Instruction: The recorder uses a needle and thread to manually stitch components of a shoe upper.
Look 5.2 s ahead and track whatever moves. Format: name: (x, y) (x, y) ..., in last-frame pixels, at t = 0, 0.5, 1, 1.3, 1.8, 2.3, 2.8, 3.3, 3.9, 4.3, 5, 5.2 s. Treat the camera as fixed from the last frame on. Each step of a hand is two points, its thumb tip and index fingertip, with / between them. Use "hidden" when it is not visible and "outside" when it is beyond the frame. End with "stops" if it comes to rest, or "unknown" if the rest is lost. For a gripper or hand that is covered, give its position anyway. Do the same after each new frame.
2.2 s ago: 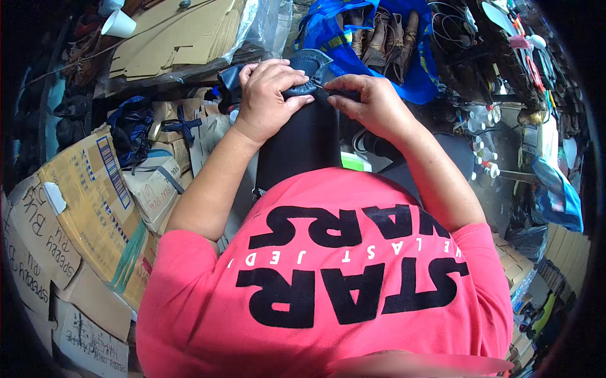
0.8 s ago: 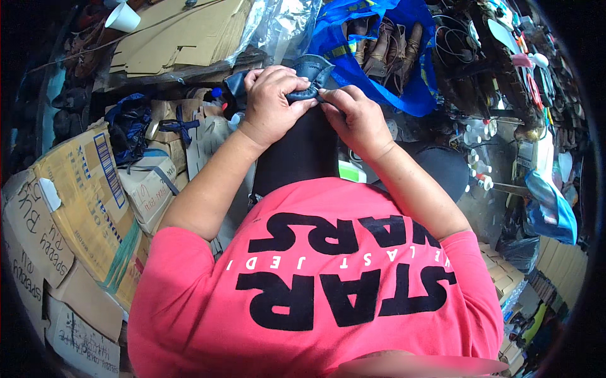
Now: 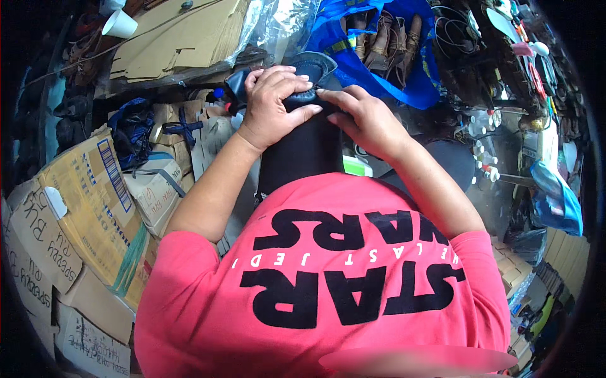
dark-handled awl: (332, 106) (335, 99) (329, 88) (344, 103) (347, 103) (340, 100) (337, 96) (346, 104) (338, 96) (345, 106) (349, 101) (349, 100)
right hand: (333, 118)/(324, 96) (338, 108)/(325, 95) (338, 98)/(327, 91) (344, 113)/(335, 96) (342, 109)/(333, 91) (339, 107)/(328, 89) (337, 103)/(325, 90) (342, 110)/(331, 94) (337, 104)/(322, 92) (350, 114)/(337, 96) (343, 107)/(332, 91) (343, 106)/(332, 91)

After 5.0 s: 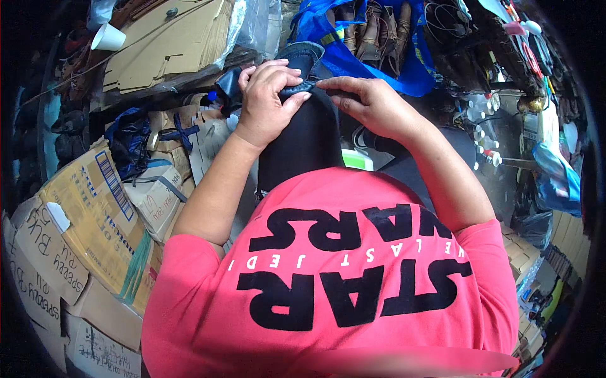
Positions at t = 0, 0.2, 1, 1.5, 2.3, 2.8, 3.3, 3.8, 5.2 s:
dark leather shoe upper: (297, 70) (298, 70) (297, 69) (296, 68) (295, 69) (290, 72) (276, 63) (390, 30) (404, 115)
dark-handled awl: (340, 94) (341, 92) (330, 88) (331, 98) (323, 96) (472, 90) hidden hidden hidden
left hand: (304, 96)/(297, 84) (304, 96)/(297, 85) (302, 96)/(296, 83) (300, 95)/(294, 82) (295, 96)/(294, 87) (267, 105)/(290, 79) (261, 103)/(271, 67) (357, 63)/(385, 38) (384, 136)/(397, 120)
right hand: (334, 100)/(323, 85) (335, 99)/(323, 85) (329, 97)/(316, 88) (326, 102)/(315, 85) (328, 108)/(315, 92) (474, 101)/(475, 83) (454, 66)/(456, 63) (453, 64)/(459, 54) (554, 315)/(556, 311)

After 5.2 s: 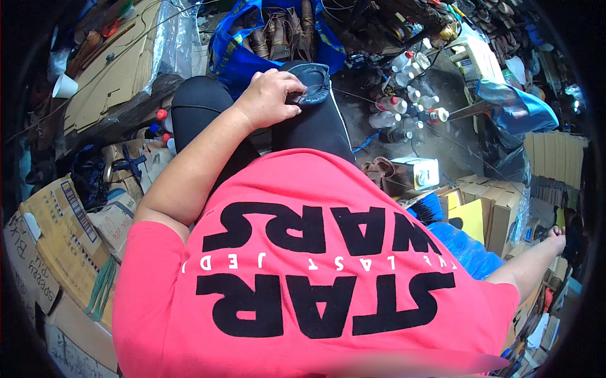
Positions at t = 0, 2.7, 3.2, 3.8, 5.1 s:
dark leather shoe upper: (307, 85) (287, 91) (290, 93) (287, 98) (287, 98)
dark thread with needles: (365, 99) (307, 92) (306, 89) (320, 92) (237, 87)
left hand: (293, 109)/(302, 91) (108, 55)/(118, 26) (264, 104)/(270, 87) (246, 50)/(242, 68) unknown
right hand: (566, 228)/(566, 224) (319, 96)/(319, 95) (353, 60)/(337, 65) (344, 68)/(344, 83) (307, 89)/(322, 90)

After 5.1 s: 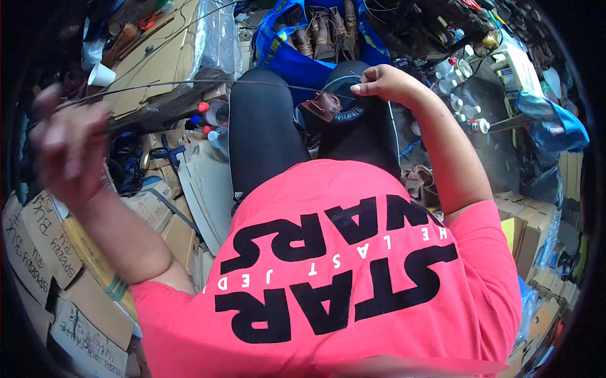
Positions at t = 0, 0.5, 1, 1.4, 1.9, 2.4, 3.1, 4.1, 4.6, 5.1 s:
dark thread with needles: (284, 86) (300, 91) (354, 76) (351, 95) (353, 94) (357, 92) (355, 93) stops
right hand: (353, 92)/(367, 94) (348, 87)/(357, 88) (374, 81)/(365, 75) (374, 98)/(365, 92) (372, 99)/(364, 96) (375, 99)/(366, 95) (365, 100)/(361, 96) (377, 99)/(362, 95) (374, 101)/(361, 94) (371, 101)/(361, 93)

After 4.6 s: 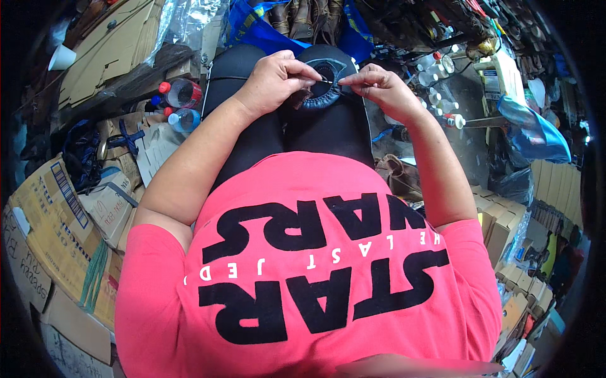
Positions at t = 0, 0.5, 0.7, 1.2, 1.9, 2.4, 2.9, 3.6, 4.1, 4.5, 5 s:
dark thread with needles: (329, 81) (330, 83) (330, 83) (332, 82) (331, 84) (337, 89) (351, 73) (327, 81) (322, 88) (335, 85) (332, 87)
left hand: (309, 85)/(317, 79) (312, 84)/(321, 78) (305, 81)/(316, 76) (322, 86)/(322, 74) (322, 79)/(317, 74) (309, 82)/(309, 81) (315, 81)/(315, 78) (222, 86)/(228, 82) (311, 123)/(307, 130) (46, 108)/(41, 115) (278, 90)/(270, 89)
right hand: (355, 90)/(341, 82) (352, 90)/(341, 80) (355, 94)/(344, 80) (343, 87)/(338, 76) (337, 85)/(343, 84) (351, 97)/(355, 93) (387, 55)/(389, 47) (394, 85)/(395, 85) (348, 75)/(338, 83) (488, 153)/(489, 150) (351, 109)/(353, 109)

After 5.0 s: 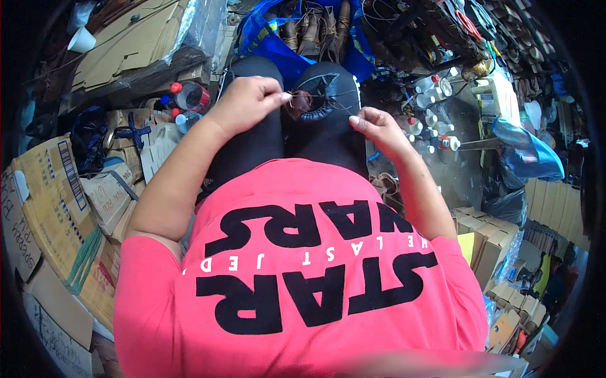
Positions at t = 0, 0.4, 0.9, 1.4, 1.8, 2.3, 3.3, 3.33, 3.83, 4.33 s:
dark leather shoe upper: (312, 98) (312, 98) (313, 102) (316, 103) (318, 104) (321, 108) (323, 98) (323, 98) (323, 98) (331, 96)
dark thread with needles: (333, 102) (349, 102) (341, 92) (341, 97) (339, 102) (337, 104) (339, 103) (340, 103) (340, 108) (329, 103)
left hand: (284, 99)/(277, 98) (177, 81)/(181, 87) (330, 95)/(330, 82) (333, 97)/(330, 95) (329, 100)/(335, 97) (325, 105)/(335, 102) (286, 36)/(295, 58) (284, 37)/(287, 58) (234, 65)/(234, 58) (319, 119)/(310, 99)
right hand: (349, 123)/(352, 123) (402, 113)/(393, 112) (356, 92)/(351, 87) (351, 101)/(347, 94) (353, 113)/(347, 105) (362, 108)/(345, 103) (392, 82)/(380, 85) (393, 81)/(382, 91) (386, 124)/(385, 111) (341, 104)/(339, 99)

